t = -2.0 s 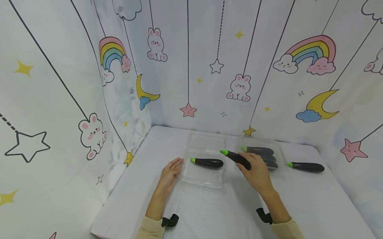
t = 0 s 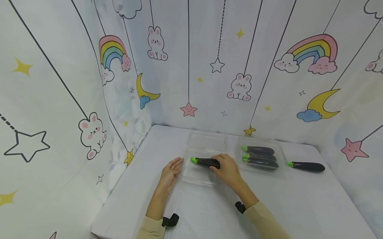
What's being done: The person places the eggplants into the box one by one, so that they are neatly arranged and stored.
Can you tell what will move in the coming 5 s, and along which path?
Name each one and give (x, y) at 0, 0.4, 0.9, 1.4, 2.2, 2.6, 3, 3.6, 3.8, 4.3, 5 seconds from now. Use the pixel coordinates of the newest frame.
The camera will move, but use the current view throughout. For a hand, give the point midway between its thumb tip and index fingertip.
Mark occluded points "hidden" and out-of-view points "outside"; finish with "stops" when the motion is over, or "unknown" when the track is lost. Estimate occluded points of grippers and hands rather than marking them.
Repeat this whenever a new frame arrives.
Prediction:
dark eggplant with green stem: (207, 162) (205, 163) (205, 165) (205, 167) (208, 171) stops
right hand: (212, 164) (210, 166) (209, 167) (209, 169) (217, 164) (230, 160) (241, 157) (256, 157) (262, 157) (272, 157) (283, 157)

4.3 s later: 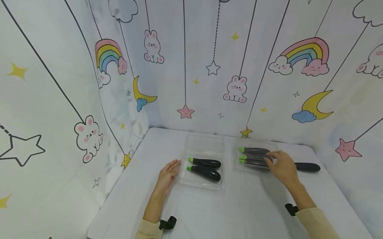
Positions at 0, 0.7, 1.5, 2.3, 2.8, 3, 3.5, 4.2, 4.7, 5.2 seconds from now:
dark eggplant with green stem: (303, 167) (303, 167) (303, 167) (299, 165) (299, 166) (299, 166) (301, 164) (304, 160) (303, 156) (299, 153)
right hand: (268, 158) (279, 158) (291, 159) (301, 165) (305, 167) (306, 168) (309, 167) (309, 162) (308, 158) (304, 155)

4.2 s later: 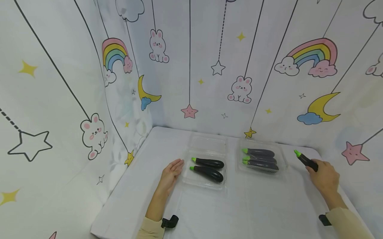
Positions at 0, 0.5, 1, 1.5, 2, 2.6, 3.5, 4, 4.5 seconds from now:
dark eggplant with green stem: (309, 163) (308, 159) (304, 156) (302, 155) (295, 152) (281, 151) (264, 154) (251, 157) (239, 158)
right hand: (314, 165) (313, 161) (309, 158) (305, 156) (298, 153) (283, 153) (265, 156) (252, 159) (240, 160)

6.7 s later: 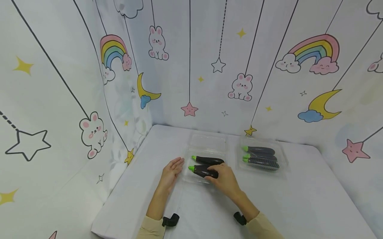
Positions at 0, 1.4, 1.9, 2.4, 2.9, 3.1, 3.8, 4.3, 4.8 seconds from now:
left hand: (182, 163) (180, 161) (179, 151) (182, 148) (187, 148) stops
right hand: (207, 175) (219, 160) (229, 150) (232, 151) (230, 153) stops

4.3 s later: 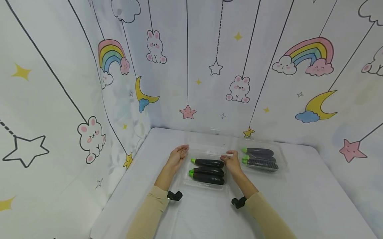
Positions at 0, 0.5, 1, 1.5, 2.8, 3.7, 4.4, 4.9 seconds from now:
clear plastic box with hinged lid: (206, 159) (207, 162) (207, 165) (208, 168) (207, 170) stops
left hand: (186, 151) (186, 151) (186, 150) (187, 153) (185, 155) (181, 167) (183, 180) (183, 180)
right hand: (228, 156) (229, 156) (227, 157) (230, 159) (235, 171) (235, 180) (232, 189) (232, 188)

